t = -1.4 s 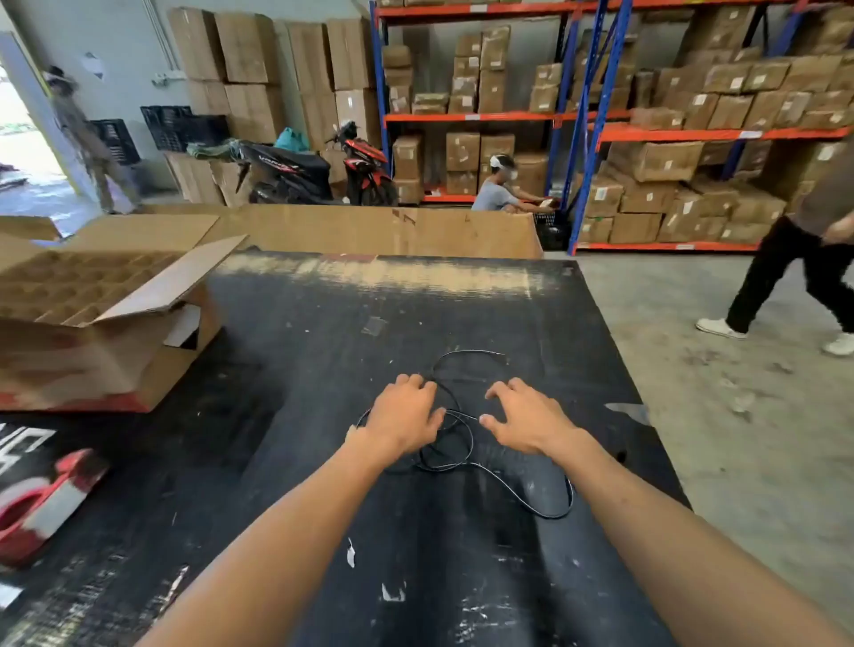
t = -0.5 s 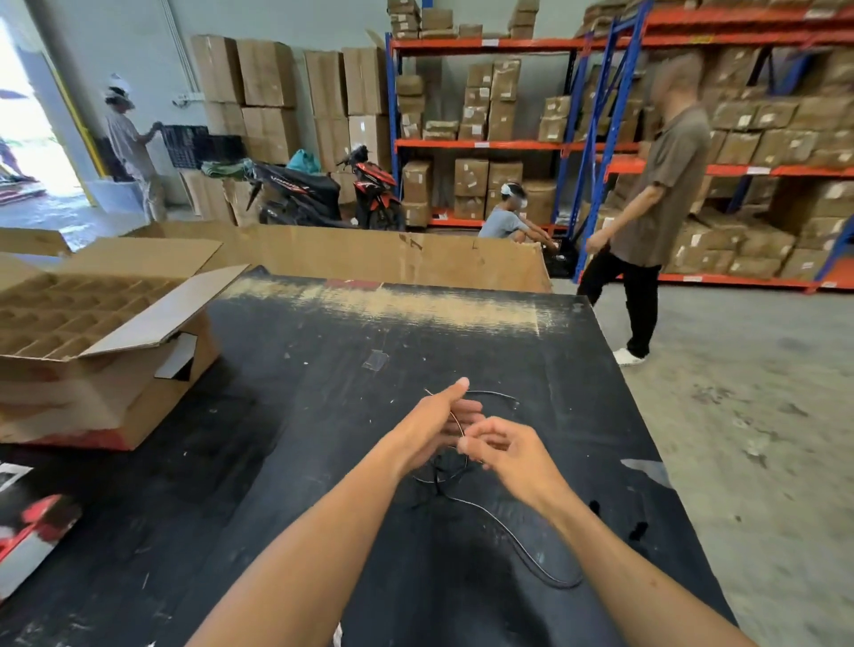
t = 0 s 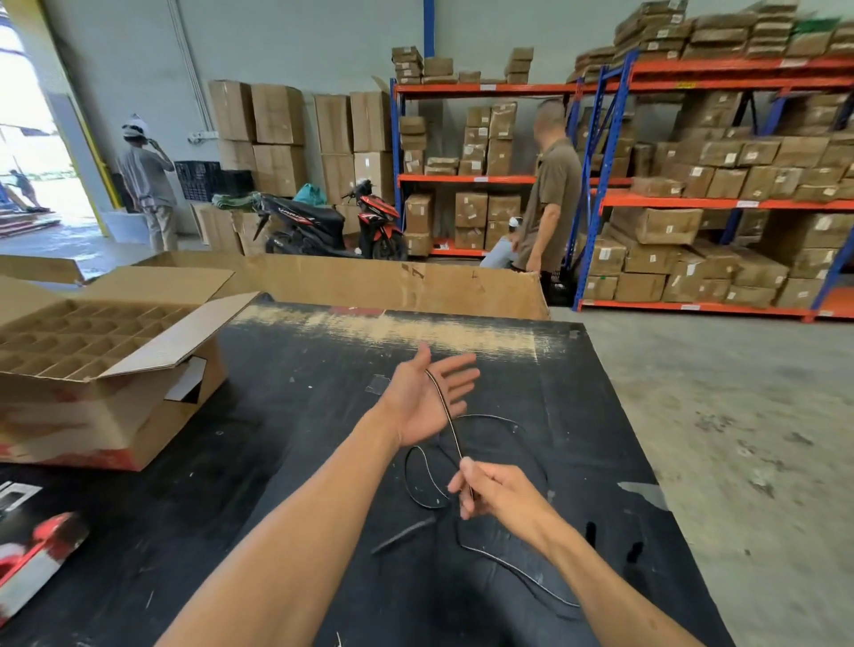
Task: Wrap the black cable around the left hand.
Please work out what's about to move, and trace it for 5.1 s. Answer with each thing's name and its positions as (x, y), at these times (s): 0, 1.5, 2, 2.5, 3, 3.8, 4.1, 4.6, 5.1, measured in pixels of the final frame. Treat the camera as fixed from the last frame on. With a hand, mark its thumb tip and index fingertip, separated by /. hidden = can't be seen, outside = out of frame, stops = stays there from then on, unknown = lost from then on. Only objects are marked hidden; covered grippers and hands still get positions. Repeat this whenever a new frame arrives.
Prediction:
black cable: (456, 454) (432, 405) (413, 431) (415, 365) (421, 449) (442, 436) (428, 446) (413, 351) (422, 356)
left hand: (426, 345)/(476, 364) (424, 311)/(475, 319) (415, 377)/(439, 392) (388, 289)/(435, 288) (430, 392)/(462, 405) (449, 365)/(501, 381) (437, 384)/(470, 401) (384, 295)/(427, 295) (397, 299)/(448, 295)
right hand: (461, 459)/(450, 491) (442, 438)/(456, 473) (471, 340)/(483, 374) (447, 439)/(435, 469) (453, 350)/(491, 378) (463, 411)/(481, 423) (453, 358)/(485, 363) (443, 439)/(420, 450) (432, 450)/(432, 486)

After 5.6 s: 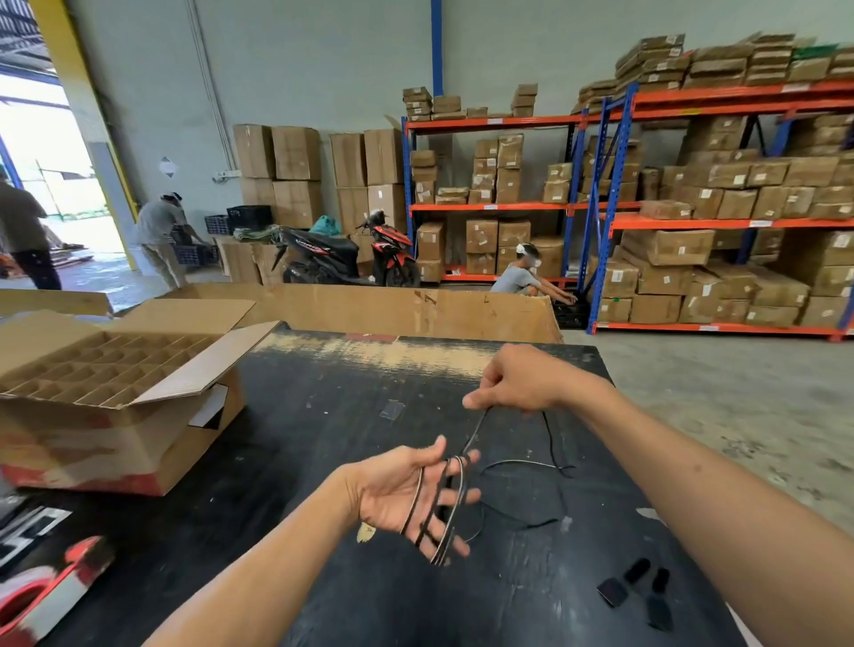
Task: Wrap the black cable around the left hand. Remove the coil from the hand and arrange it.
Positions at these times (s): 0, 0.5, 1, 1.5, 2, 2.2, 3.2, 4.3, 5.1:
black cable: (443, 507) (405, 386) (444, 519) (420, 408) (435, 484) (439, 512) (443, 425) (430, 377) (453, 445)
left hand: (460, 443)/(492, 466) (379, 340)/(416, 337) (462, 448)/(501, 476) (399, 358)/(438, 363) (445, 409)/(488, 431) (459, 441)/(493, 469) (432, 361)/(481, 370) (399, 335)/(442, 335) (438, 393)/(480, 416)
right hand: (463, 400)/(493, 410) (444, 482)/(424, 493) (471, 418)/(499, 424) (456, 464)/(441, 483) (470, 448)/(487, 455) (462, 421)/(487, 423) (471, 462)/(482, 490) (461, 446)/(447, 451) (464, 397)/(464, 399)

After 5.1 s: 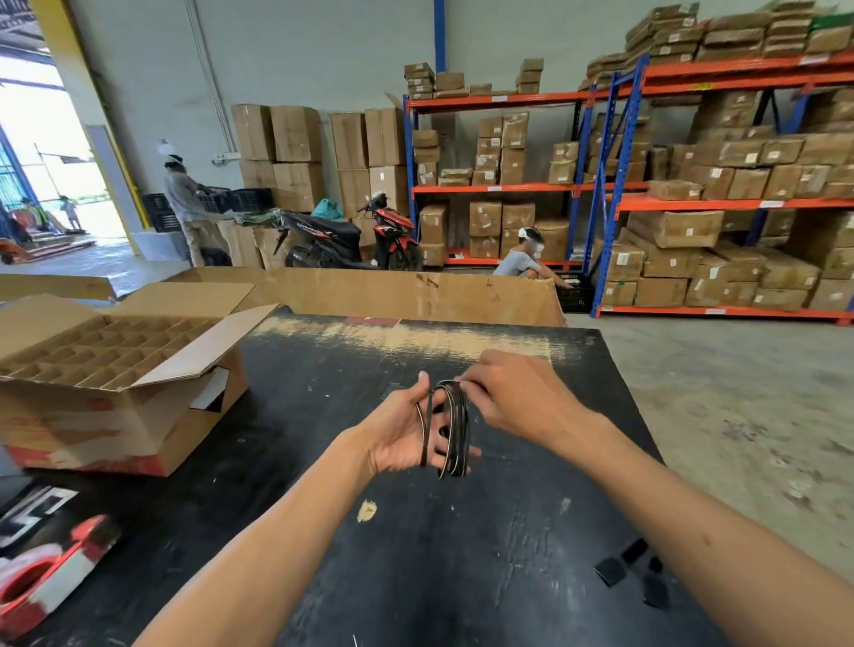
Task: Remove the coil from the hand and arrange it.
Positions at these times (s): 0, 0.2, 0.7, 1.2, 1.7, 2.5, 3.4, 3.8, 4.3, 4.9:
black cable: (451, 427) (448, 406) (460, 401) (470, 405) (468, 404) (496, 386) (487, 402) (486, 411) (498, 408) (451, 337)
left hand: (437, 375)/(479, 398) (431, 355)/(471, 367) (444, 358)/(477, 365) (466, 365)/(486, 369) (454, 340)/(492, 365) (487, 367)/(492, 364) (461, 352)/(468, 377) (478, 367)/(486, 393) (488, 381)/(490, 394) (427, 335)/(428, 333)
right hand: (462, 378)/(463, 381) (465, 409)/(461, 394) (471, 386)/(464, 369) (462, 392)/(461, 368) (464, 392)/(464, 370) (515, 366)/(504, 350) (497, 374)/(491, 359) (506, 387)/(497, 375) (506, 381)/(499, 376) (528, 393)/(518, 387)

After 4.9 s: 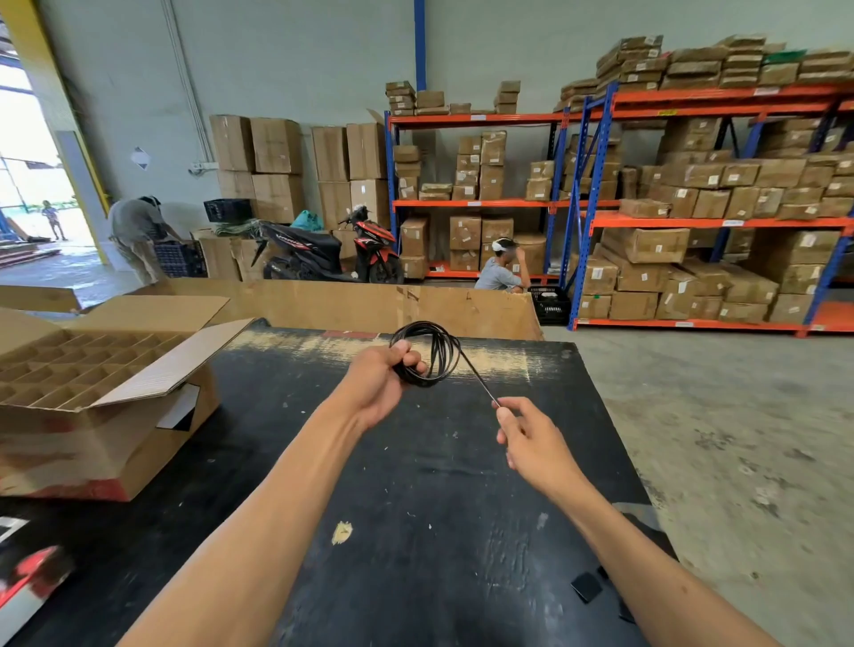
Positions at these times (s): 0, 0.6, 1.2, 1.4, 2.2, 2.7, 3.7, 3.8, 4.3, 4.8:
black cable: (427, 354) (456, 358) (440, 367) (453, 374) (468, 380) (449, 380) (477, 443) (481, 446) (497, 441) (532, 471)
left hand: (403, 352)/(404, 351) (437, 360)/(458, 369) (421, 361)/(421, 369) (432, 367)/(431, 370) (456, 385)/(465, 391) (438, 371)/(441, 376) (468, 406)/(459, 410) (470, 411)/(465, 413) (482, 403)/(486, 392) (519, 424)/(534, 426)
right hand: (504, 410)/(494, 403) (466, 403)/(471, 397) (467, 408)/(471, 398) (453, 425)/(453, 412) (468, 411)/(475, 409) (473, 413)/(473, 413) (484, 388)/(473, 374) (482, 394)/(475, 385) (506, 400)/(496, 396) (549, 428)/(537, 414)

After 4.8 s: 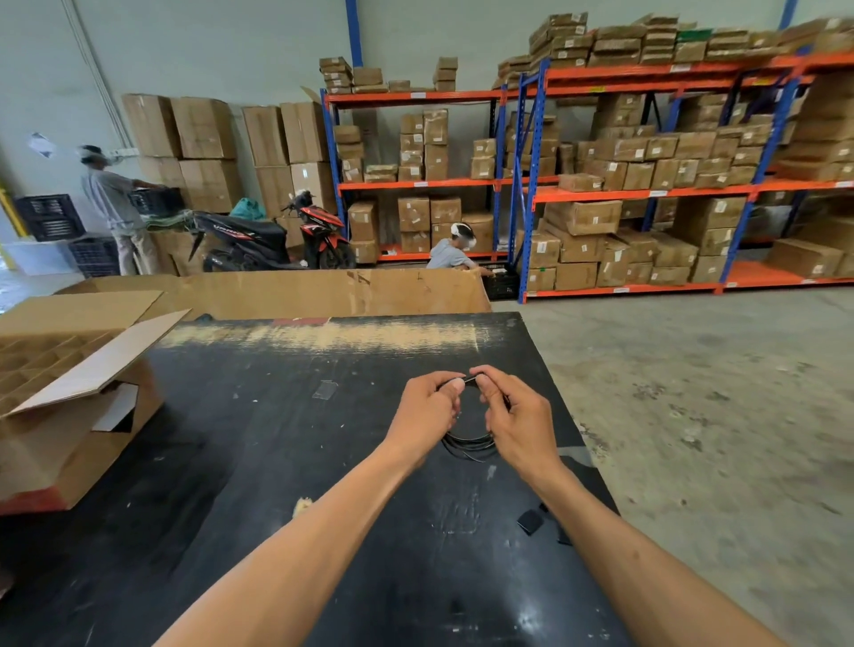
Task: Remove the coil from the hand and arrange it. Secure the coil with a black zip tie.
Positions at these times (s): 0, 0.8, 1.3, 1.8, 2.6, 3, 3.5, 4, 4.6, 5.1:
black cable: (470, 422) (486, 462) (471, 451) (491, 430) (506, 415) (507, 418) (504, 416) (513, 418) (514, 414) (508, 437)
black cable tie strap: (532, 520) (532, 520) (514, 451) (494, 424) (503, 412) (502, 412) (498, 413) (495, 384) (507, 382) (503, 392)
left hand: (456, 382)/(470, 382) (463, 432)/(472, 433) (449, 426)/(457, 425) (472, 403)/(471, 390) (488, 404)/(475, 365) (485, 408)/(476, 380) (483, 394)/(481, 394) (490, 404)/(490, 397) (494, 401)/(511, 403) (488, 407)/(496, 404)
right hand: (483, 381)/(472, 371) (549, 494)/(534, 477) (526, 450)/(537, 469) (504, 435)/(501, 441) (510, 406)/(512, 401) (504, 410)/(497, 401) (509, 415)/(519, 396) (499, 408)/(500, 407) (508, 410)/(505, 405) (512, 411)/(503, 398)

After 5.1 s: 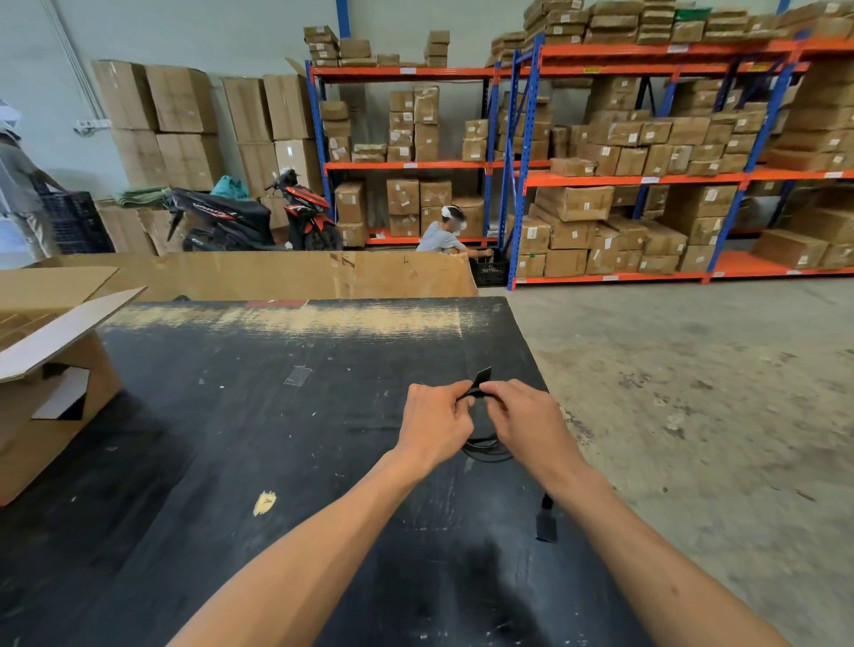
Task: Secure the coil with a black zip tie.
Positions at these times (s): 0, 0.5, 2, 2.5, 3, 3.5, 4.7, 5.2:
black cable: (486, 430) (486, 441) (489, 423) (496, 422) (481, 452) (469, 421) (480, 432) (486, 439)
black cable tie strap: (480, 382) (490, 405) (514, 436) (528, 439) (504, 471) (491, 424) (500, 441) (487, 467)
black cable tie strap: (546, 520) (546, 520) (546, 520) (546, 520) (546, 520) (516, 432) (486, 395) (498, 406)
left hand: (466, 397)/(474, 393) (470, 408)/(483, 403) (468, 402)/(474, 382) (475, 398)/(488, 384) (475, 425)/(488, 416) (452, 404)/(465, 389) (492, 401)/(490, 405) (489, 410)/(500, 401)
right hand: (491, 401)/(482, 387) (498, 405)/(495, 391) (509, 413)/(500, 407) (520, 407)/(508, 406) (550, 505)/(540, 485) (527, 430)/(519, 437) (495, 415)/(507, 401) (509, 410)/(511, 399)

